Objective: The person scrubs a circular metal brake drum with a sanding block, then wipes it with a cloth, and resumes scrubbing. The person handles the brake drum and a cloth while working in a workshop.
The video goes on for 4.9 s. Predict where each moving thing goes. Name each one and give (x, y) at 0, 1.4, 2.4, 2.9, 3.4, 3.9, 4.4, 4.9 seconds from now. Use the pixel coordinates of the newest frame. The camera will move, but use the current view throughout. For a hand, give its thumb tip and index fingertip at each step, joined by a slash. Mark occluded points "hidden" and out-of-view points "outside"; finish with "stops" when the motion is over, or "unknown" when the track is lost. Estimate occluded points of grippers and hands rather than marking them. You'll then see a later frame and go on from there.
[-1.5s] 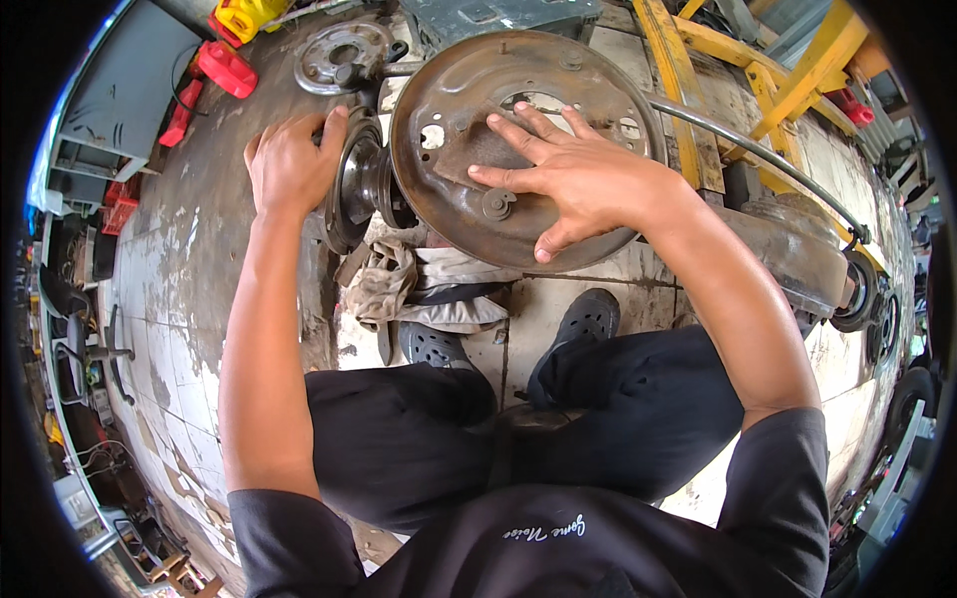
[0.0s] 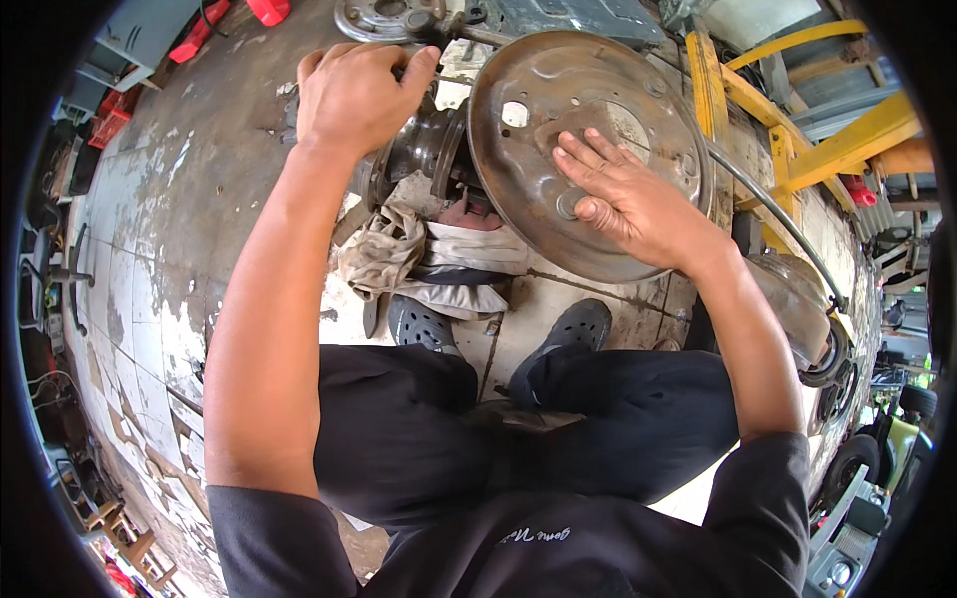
brown sandpaper piece: (580, 141) (601, 149) (633, 175) (634, 169) (646, 176) (644, 186) (642, 185) (629, 168)
left hand: (433, 54)/(404, 63) (432, 45)/(391, 63) (421, 47)/(382, 59) stops
right hand: (575, 216)/(561, 155) (609, 201)/(577, 179) (608, 257)/(613, 189) (590, 246)/(605, 179) (602, 243)/(622, 178) (597, 255)/(622, 188) (594, 255)/(614, 191) (590, 243)/(602, 179)

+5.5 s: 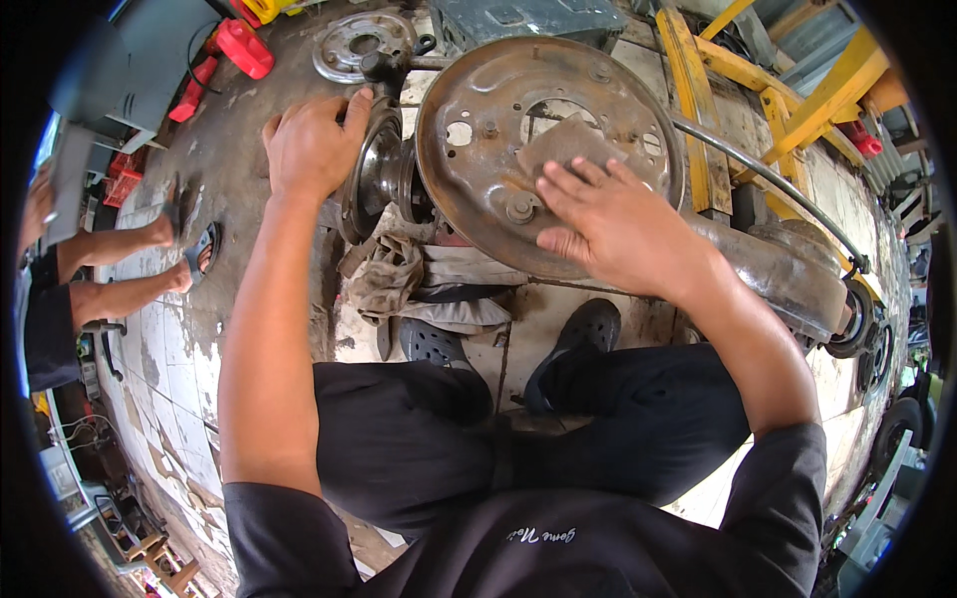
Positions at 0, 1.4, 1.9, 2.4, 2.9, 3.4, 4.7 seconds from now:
right hand: (547, 240)/(549, 178) (552, 236)/(553, 177) (567, 236)/(561, 189) (555, 241)/(552, 175) (551, 261)/(547, 178) (527, 243)/(525, 161) (554, 265)/(559, 187)

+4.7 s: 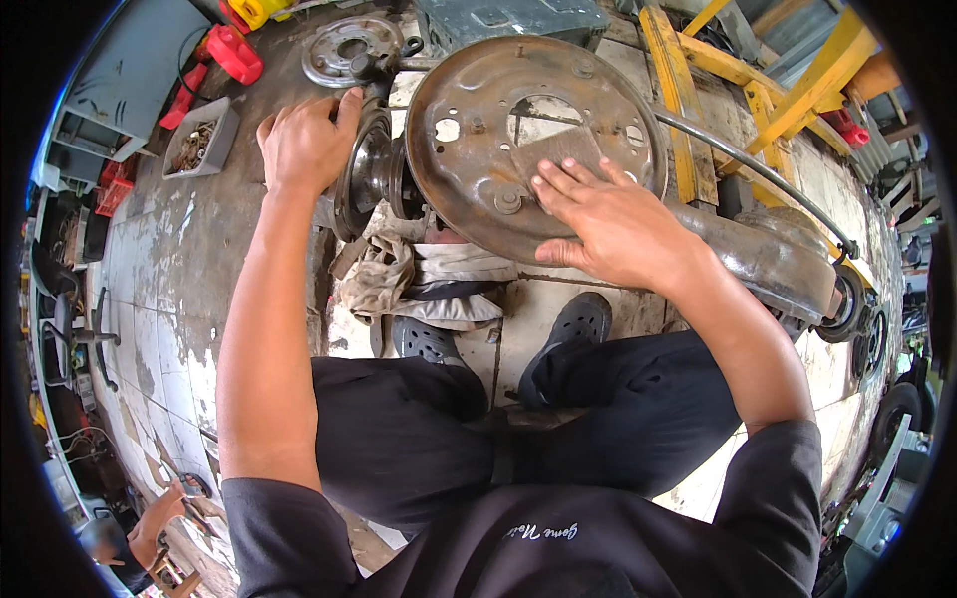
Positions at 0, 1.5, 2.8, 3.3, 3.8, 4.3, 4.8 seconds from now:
brown sandpaper piece: (559, 164) (568, 221) (556, 231) (555, 228) (550, 232) (551, 220) (558, 200)
right hand: (542, 254)/(545, 180) (513, 293)/(547, 194) (505, 303)/(539, 206) (505, 299)/(536, 205) (503, 291)/(537, 197) (505, 296)/(537, 198) (507, 275)/(541, 181)

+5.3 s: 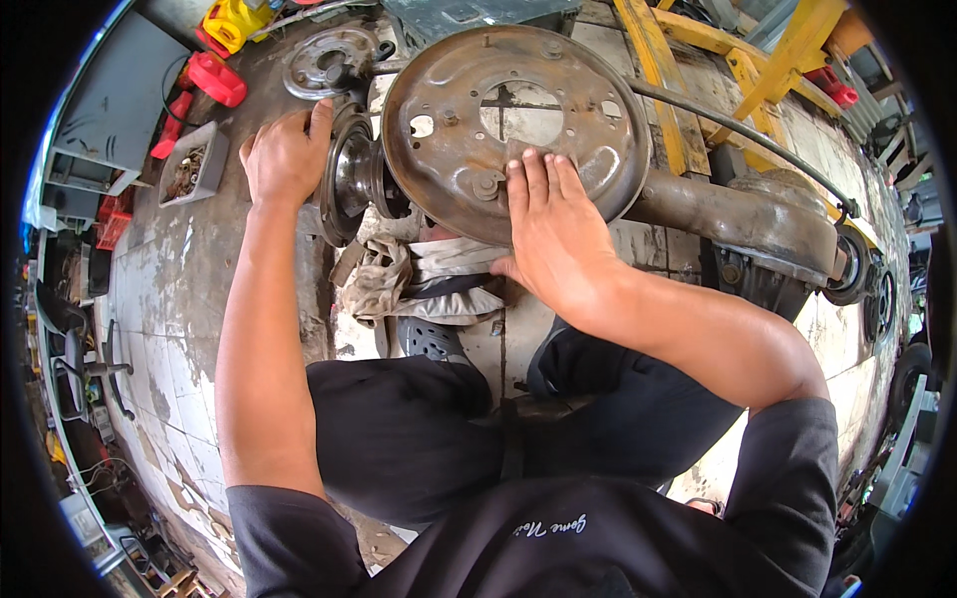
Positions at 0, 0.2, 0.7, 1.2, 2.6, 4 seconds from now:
right hand: (499, 261)/(518, 164) (503, 279)/(516, 182) (501, 265)/(517, 168) (505, 267)/(515, 175) (510, 282)/(523, 186) (517, 282)/(519, 188)

